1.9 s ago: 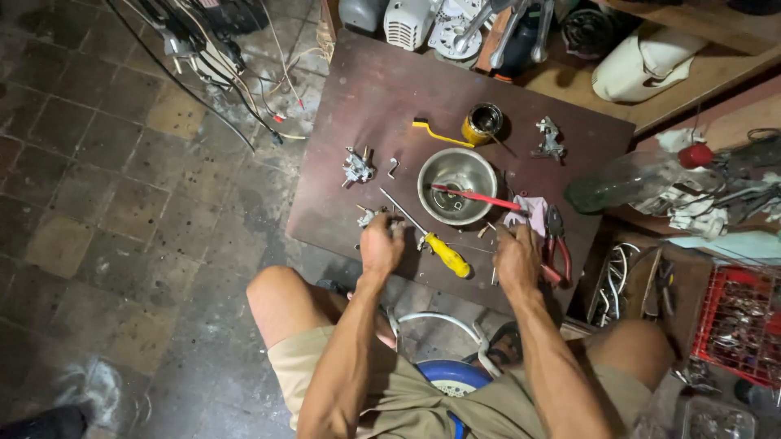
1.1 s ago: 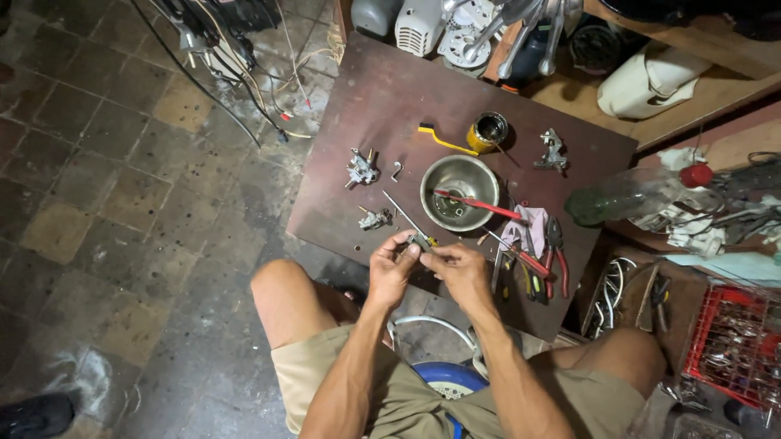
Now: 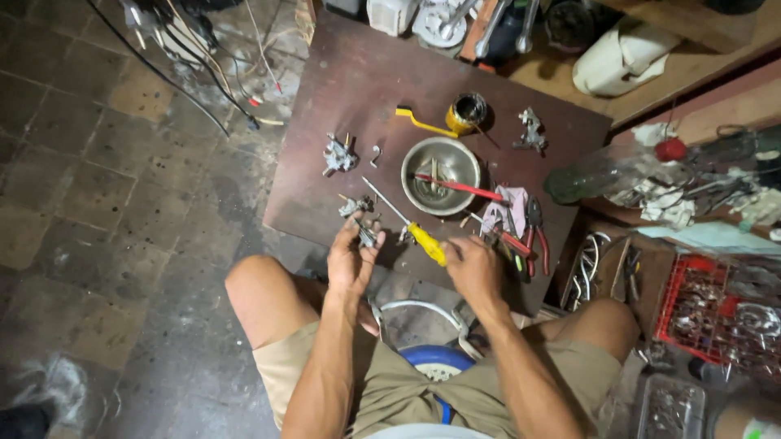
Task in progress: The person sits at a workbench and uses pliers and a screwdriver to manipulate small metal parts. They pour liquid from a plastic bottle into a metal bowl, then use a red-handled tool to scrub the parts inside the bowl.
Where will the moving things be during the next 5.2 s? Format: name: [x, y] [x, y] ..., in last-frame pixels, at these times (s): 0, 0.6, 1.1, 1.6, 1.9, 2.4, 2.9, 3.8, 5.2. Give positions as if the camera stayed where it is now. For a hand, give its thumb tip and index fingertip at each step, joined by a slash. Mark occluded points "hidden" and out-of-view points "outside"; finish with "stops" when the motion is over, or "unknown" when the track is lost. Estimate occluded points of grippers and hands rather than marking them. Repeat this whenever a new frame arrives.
small grey metal valve body: [365, 234] [370, 250] [372, 253] [387, 254] [390, 257] [393, 265] [401, 273] [388, 247] [423, 222]
thin metal wire pick: hidden hidden [455, 235] [389, 275] hidden hidden hidden hidden [446, 276]
left hand: [358, 227]/[361, 214] [364, 241]/[365, 231] [372, 246]/[370, 230] [398, 258]/[396, 236] [400, 263]/[399, 243] [407, 276]/[408, 259] [414, 287]/[415, 265] [374, 235]/[388, 219] [370, 217]/[394, 195]
right hand: [444, 246]/[448, 241] [448, 253]/[443, 237] [455, 248]/[457, 230] [417, 269]/[404, 259] [410, 271]/[402, 264] [418, 267]/[420, 275] [417, 281]/[423, 281] [438, 206]/[448, 204] [437, 231]/[440, 226]

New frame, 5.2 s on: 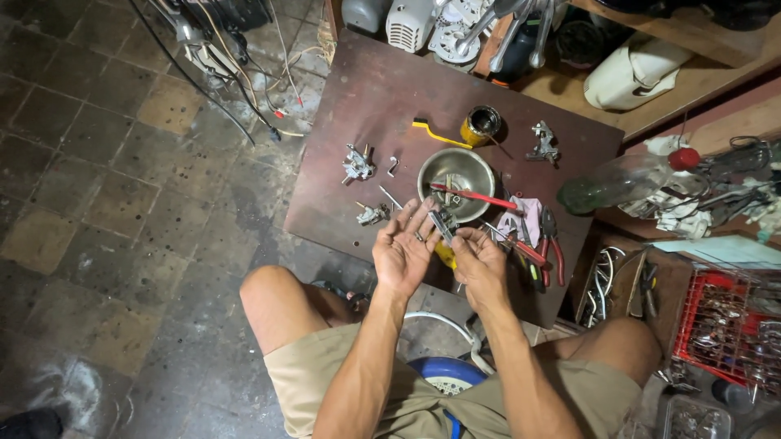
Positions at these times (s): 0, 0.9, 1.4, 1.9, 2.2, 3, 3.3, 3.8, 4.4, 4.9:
small grey metal valve body: [442, 227] [460, 230] [468, 230] [440, 244] [438, 248] [460, 255] [463, 258] [428, 259] [393, 261] [400, 267]
thin metal wire pick: [464, 280] [492, 264] hidden hidden hidden hidden hidden hidden [472, 252] [472, 252]
left hand: [391, 221]/[414, 201] [442, 198]/[442, 189] [435, 200]/[450, 194] [429, 241]/[426, 220] [431, 248]/[431, 234] [455, 258]/[454, 247] [457, 262]/[456, 250] [446, 260]/[436, 249] [386, 256]/[394, 249] [395, 249]/[401, 252]
right hand: [456, 236]/[459, 232] [478, 246]/[479, 240] [475, 248]/[485, 242] [454, 256]/[457, 245] [450, 259]/[447, 249] [467, 263]/[460, 262] [470, 265]/[463, 261] [459, 258]/[462, 249] [518, 260]/[519, 250] [526, 266]/[538, 269]

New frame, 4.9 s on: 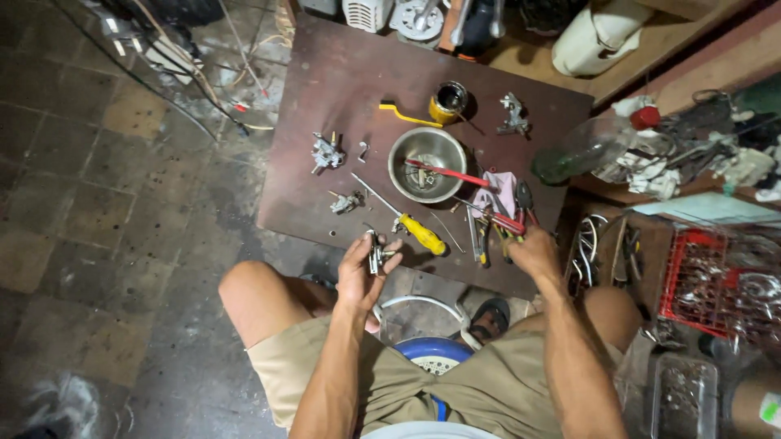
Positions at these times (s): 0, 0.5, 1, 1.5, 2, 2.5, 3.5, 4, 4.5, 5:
small grey metal valve body: [375, 252] [370, 246] [406, 239] [405, 243] [411, 241] [397, 238] [372, 233] stops
green-handled long-nose pliers: [511, 238] [528, 237] [462, 277] [434, 292] [434, 293] [407, 280] [393, 284] [394, 283] [395, 284] [401, 281]
left hand: [368, 235]/[375, 237] [348, 220]/[374, 227] [391, 204]/[410, 219] [393, 210]/[410, 232] [400, 215]/[403, 237] [373, 216]/[388, 231] [355, 210]/[378, 229] [354, 214]/[376, 232] [357, 219]/[377, 236] [362, 210]/[381, 234]
right hand: [505, 241]/[517, 243] [523, 241]/[535, 245] [461, 275]/[445, 282] [434, 305]/[426, 313] [429, 307]/[453, 322] [397, 293]/[405, 308] [383, 295]/[388, 305] [387, 298]/[396, 313] [388, 295]/[396, 311] [393, 290]/[396, 304]

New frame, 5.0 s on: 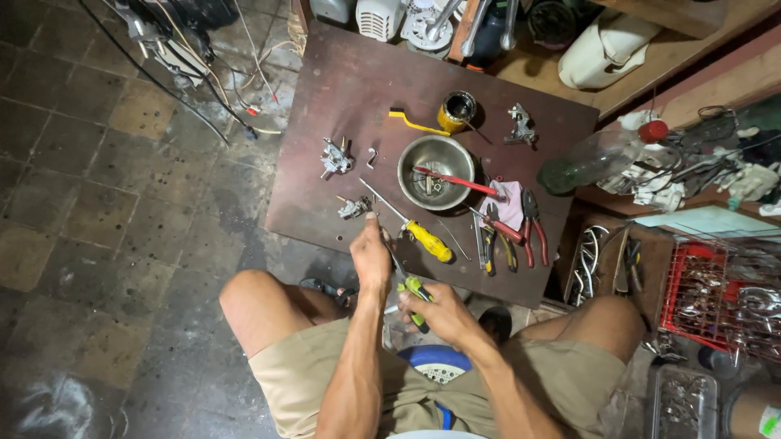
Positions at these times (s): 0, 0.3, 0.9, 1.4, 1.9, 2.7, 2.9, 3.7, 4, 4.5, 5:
small grey metal valve body: [386, 238] [384, 239] [381, 242] [374, 242] [377, 243] [361, 254] [373, 251] hidden hidden [360, 239] [397, 257]
green-handled long-nose pliers: [411, 287] [407, 290] [407, 290] [412, 287] [438, 265] [402, 248] [403, 252] [438, 260] [463, 264] [494, 242] [435, 301]
left hand: [371, 215]/[389, 239] [366, 218]/[383, 240] [363, 213]/[386, 240] [356, 207]/[375, 233] [360, 221]/[379, 227] [349, 224]/[361, 234] [380, 220]/[379, 222] [376, 213]/[380, 211] [380, 217]/[379, 210] [350, 226]/[355, 229] [389, 254]/[387, 234]
right hand: [401, 296]/[403, 309] [395, 297]/[399, 312] [390, 299]/[392, 325] [404, 298]/[398, 308] [426, 277]/[426, 285] [394, 257]/[394, 258] [394, 264]/[396, 264] [428, 277]/[425, 275] [454, 280]/[452, 277] [482, 258]/[494, 265] [432, 313]/[424, 323]

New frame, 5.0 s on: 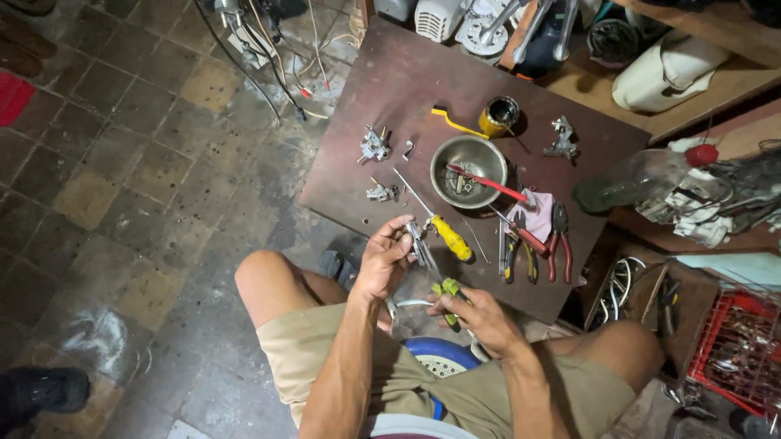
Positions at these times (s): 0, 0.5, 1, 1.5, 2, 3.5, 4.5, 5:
small grey metal valve body: [416, 243] [422, 248] [429, 240] [422, 250] [428, 253] [391, 241] [409, 214] [421, 188]
green-handled long-nose pliers: [445, 288] [446, 289] [449, 282] [448, 298] [445, 299] [513, 274] hidden hidden
left hand: [409, 238]/[410, 220] [415, 244]/[418, 229] [424, 228]/[428, 216] [416, 238]/[426, 229] [425, 243]/[434, 236] [382, 233]/[395, 221] [394, 215]/[401, 215] [414, 192]/[415, 177]
right hand: [441, 298]/[432, 308] [442, 294]/[436, 310] [438, 291]/[440, 304] [445, 315]/[425, 312] [439, 309]/[430, 311] [498, 292]/[497, 284] [491, 202]/[493, 195] [477, 191]/[478, 200]

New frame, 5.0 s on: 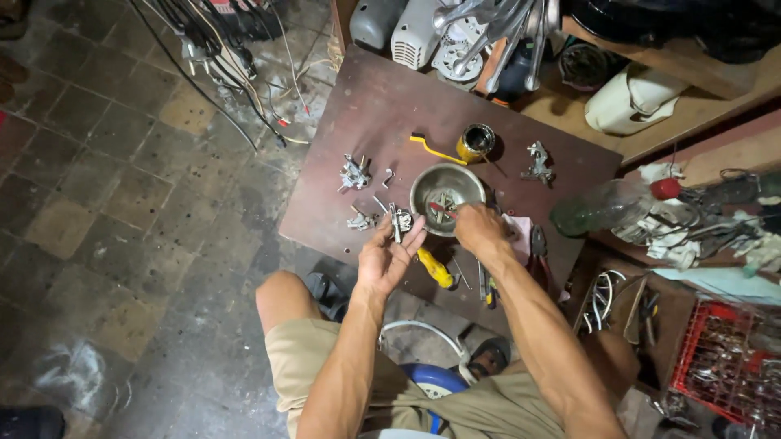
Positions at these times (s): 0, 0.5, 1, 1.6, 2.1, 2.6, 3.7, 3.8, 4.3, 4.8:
small grey metal valve body: [400, 222] [422, 213] [441, 209] [446, 199] stops
clear plastic bottle with red cap: [611, 207] [611, 207] [610, 192] [575, 220] [581, 189] [582, 178] [591, 171] [592, 172] [591, 180] [577, 197]
left hand: [393, 227]/[393, 212] [412, 211]/[417, 205] [441, 198]/[441, 196] [459, 211]/[452, 192] [461, 219]/[454, 198] [459, 212]/[451, 194] [458, 218]/[445, 196] [458, 217]/[446, 193] [448, 220]/[445, 191] [451, 217]/[442, 187]
right hand: [458, 219]/[459, 226] [555, 229]/[603, 244] [570, 207]/[631, 198] [552, 228]/[537, 199] [538, 194]/[528, 179] [533, 190]/[522, 176] [539, 188]/[525, 173] [539, 186]/[527, 172] [545, 194]/[529, 178] [557, 212]/[540, 180]

